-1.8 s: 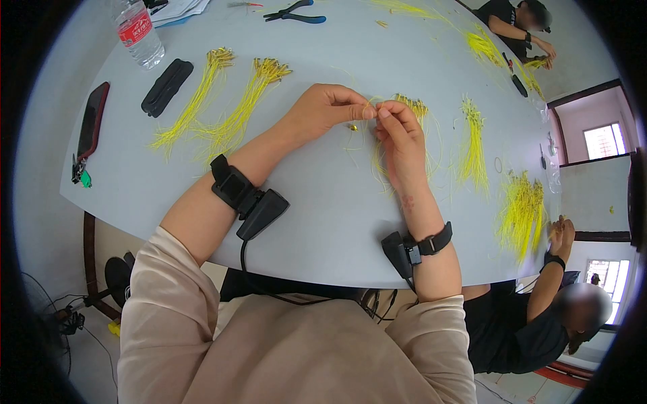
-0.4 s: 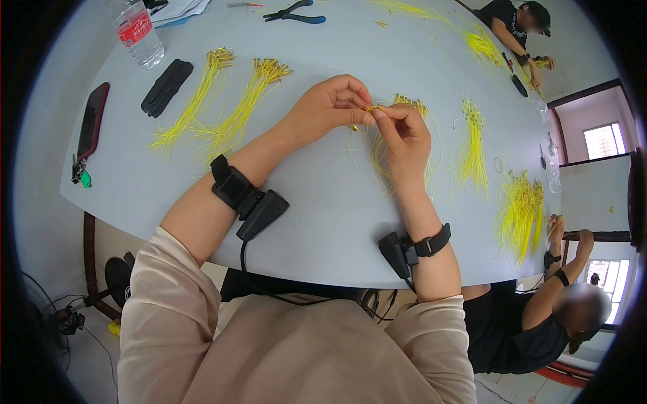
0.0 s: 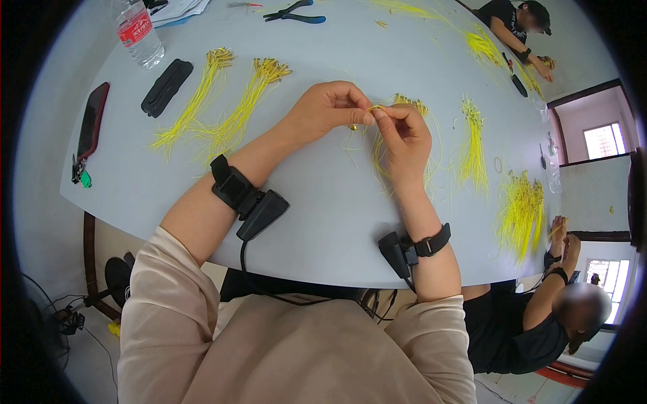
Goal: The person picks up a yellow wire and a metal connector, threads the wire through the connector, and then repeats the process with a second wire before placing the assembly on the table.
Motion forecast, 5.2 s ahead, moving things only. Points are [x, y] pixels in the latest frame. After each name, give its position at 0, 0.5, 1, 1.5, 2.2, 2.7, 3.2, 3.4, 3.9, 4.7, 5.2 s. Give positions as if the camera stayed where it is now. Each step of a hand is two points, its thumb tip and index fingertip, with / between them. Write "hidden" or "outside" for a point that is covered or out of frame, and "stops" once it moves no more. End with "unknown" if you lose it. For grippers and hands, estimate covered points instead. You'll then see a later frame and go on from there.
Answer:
yellow wire with brass connector: [375, 108] [377, 115] [375, 123] [374, 123] [373, 123] [371, 123] [370, 126] [369, 126] [373, 123] [381, 118] [384, 109]
left hand: [367, 118]/[366, 111] [368, 124]/[366, 113] [369, 132]/[367, 120] [368, 125]/[364, 117] [367, 124]/[365, 116] [368, 126]/[364, 114] [365, 132]/[364, 101] [365, 132]/[368, 93] [366, 129]/[371, 90] [369, 117]/[374, 107] [366, 110]/[372, 104]
right hand: [376, 113]/[379, 114] [386, 110]/[381, 111] [375, 113]/[375, 111] [373, 114]/[372, 108] [374, 116]/[371, 108] [372, 118]/[371, 107] [369, 126]/[368, 113] [368, 124]/[369, 114] [376, 115]/[378, 114] [424, 106]/[417, 105] [430, 106]/[427, 102]

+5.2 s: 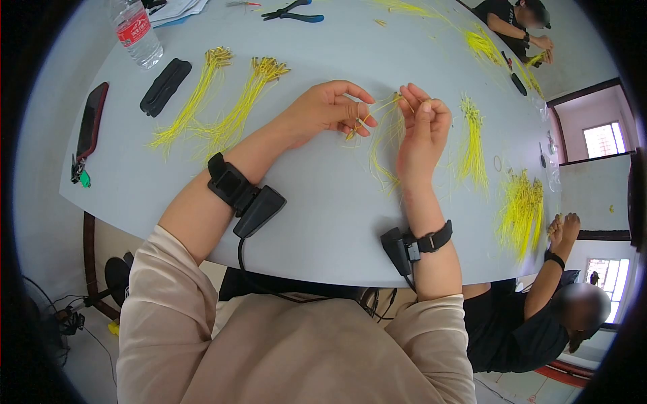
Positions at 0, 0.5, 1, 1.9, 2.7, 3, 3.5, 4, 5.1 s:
yellow wire with brass connector: [382, 107] [385, 106] [386, 103] [386, 102] [385, 97] [385, 88] [386, 84] [381, 87] [388, 89]
left hand: [364, 108]/[370, 102] [363, 102]/[370, 104] [359, 104]/[369, 103] [362, 110]/[363, 103] [359, 102]/[360, 91] [353, 90]/[354, 77] [351, 86]/[352, 69] [353, 90]/[356, 72] [356, 94]/[363, 79]
right hand: [429, 104]/[426, 99] [437, 107]/[436, 102] [439, 107]/[439, 104] [435, 106]/[435, 103] [436, 107]/[434, 103] [434, 105]/[433, 102] [431, 105]/[430, 101] [414, 104]/[413, 101] [423, 106]/[423, 102]

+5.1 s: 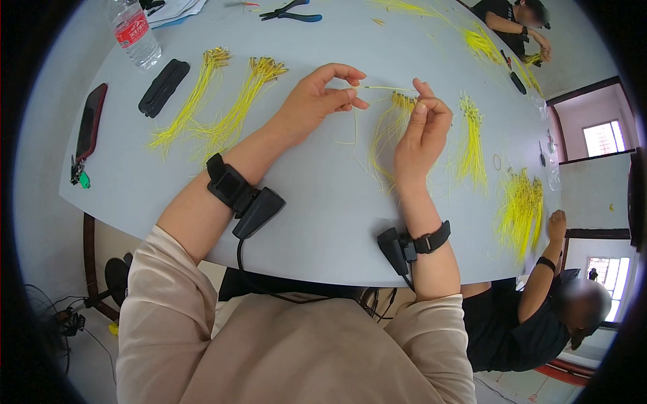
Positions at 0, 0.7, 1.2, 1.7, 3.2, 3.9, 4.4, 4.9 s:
yellow wire with brass connector: [386, 88] [384, 95] [382, 100] [380, 99] [367, 107] stops
left hand: [354, 94]/[361, 78] [354, 99]/[370, 86] [360, 103]/[369, 96] [356, 101]/[360, 95] stops
right hand: [422, 105]/[422, 101] [423, 106]/[425, 102] [416, 107]/[417, 102] [422, 106]/[424, 101] [374, 113]/[376, 109] [371, 117]/[374, 115] stops

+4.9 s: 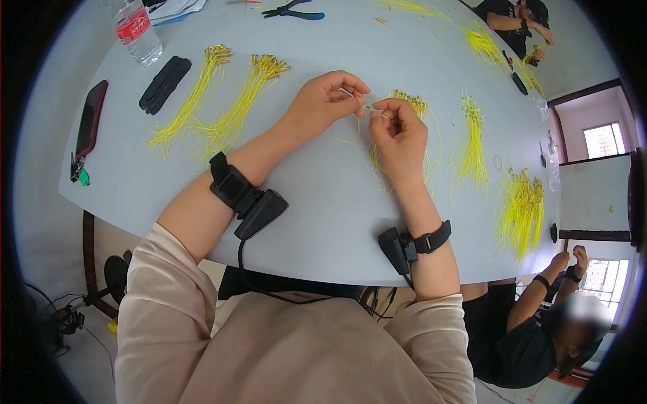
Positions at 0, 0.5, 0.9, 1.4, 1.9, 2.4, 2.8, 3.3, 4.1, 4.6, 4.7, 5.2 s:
yellow wire with brass connector: [370, 108] [368, 108] [368, 107] [369, 107] [368, 108] [368, 107] [369, 105] [369, 102] [368, 101] [359, 106] [357, 107] [374, 100]
left hand: [361, 102]/[365, 94] [362, 103]/[366, 94] [363, 106]/[367, 98] [364, 107]/[369, 99] [363, 106]/[367, 99] [363, 105]/[369, 99] [360, 98]/[367, 92] [357, 94]/[366, 86] [354, 87]/[361, 80] [353, 83]/[357, 76] [353, 82]/[357, 74] [356, 88]/[369, 88]
right hand: [374, 117]/[377, 110] [373, 115]/[374, 112] [373, 116]/[374, 110] [370, 117]/[374, 106] [374, 115]/[377, 112] [373, 116]/[376, 111] [375, 114]/[378, 108] [375, 112]/[378, 105] [377, 110]/[380, 110] [364, 121]/[366, 117] [361, 124]/[364, 119] [384, 107]/[387, 108]

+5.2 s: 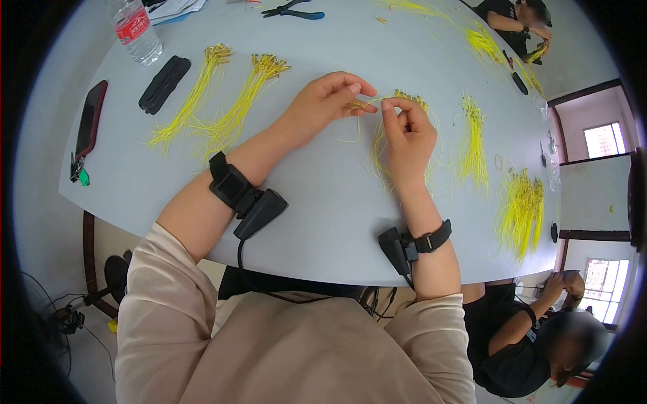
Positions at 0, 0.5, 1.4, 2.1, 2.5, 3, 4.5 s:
left hand: [356, 88]/[369, 88] [366, 107]/[375, 99] [362, 95]/[369, 83] [360, 97]/[369, 93] [365, 102]/[373, 102] [358, 87]/[371, 84] [345, 76]/[349, 80]
right hand: [385, 107]/[387, 107] [394, 103]/[395, 103] [383, 108]/[385, 106] [393, 104]/[395, 104] [399, 103]/[401, 104] [392, 104]/[394, 107] [374, 113]/[376, 111]

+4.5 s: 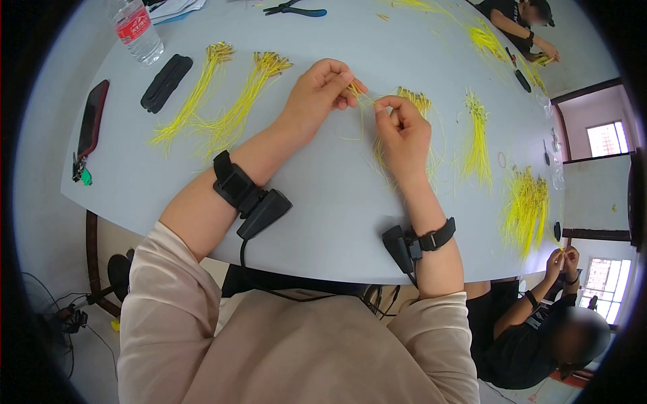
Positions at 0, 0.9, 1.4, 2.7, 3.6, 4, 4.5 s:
left hand: [348, 73]/[352, 77] [356, 83]/[358, 84] [351, 79]/[355, 80] [360, 83]/[359, 79] [367, 108]/[366, 103] stops

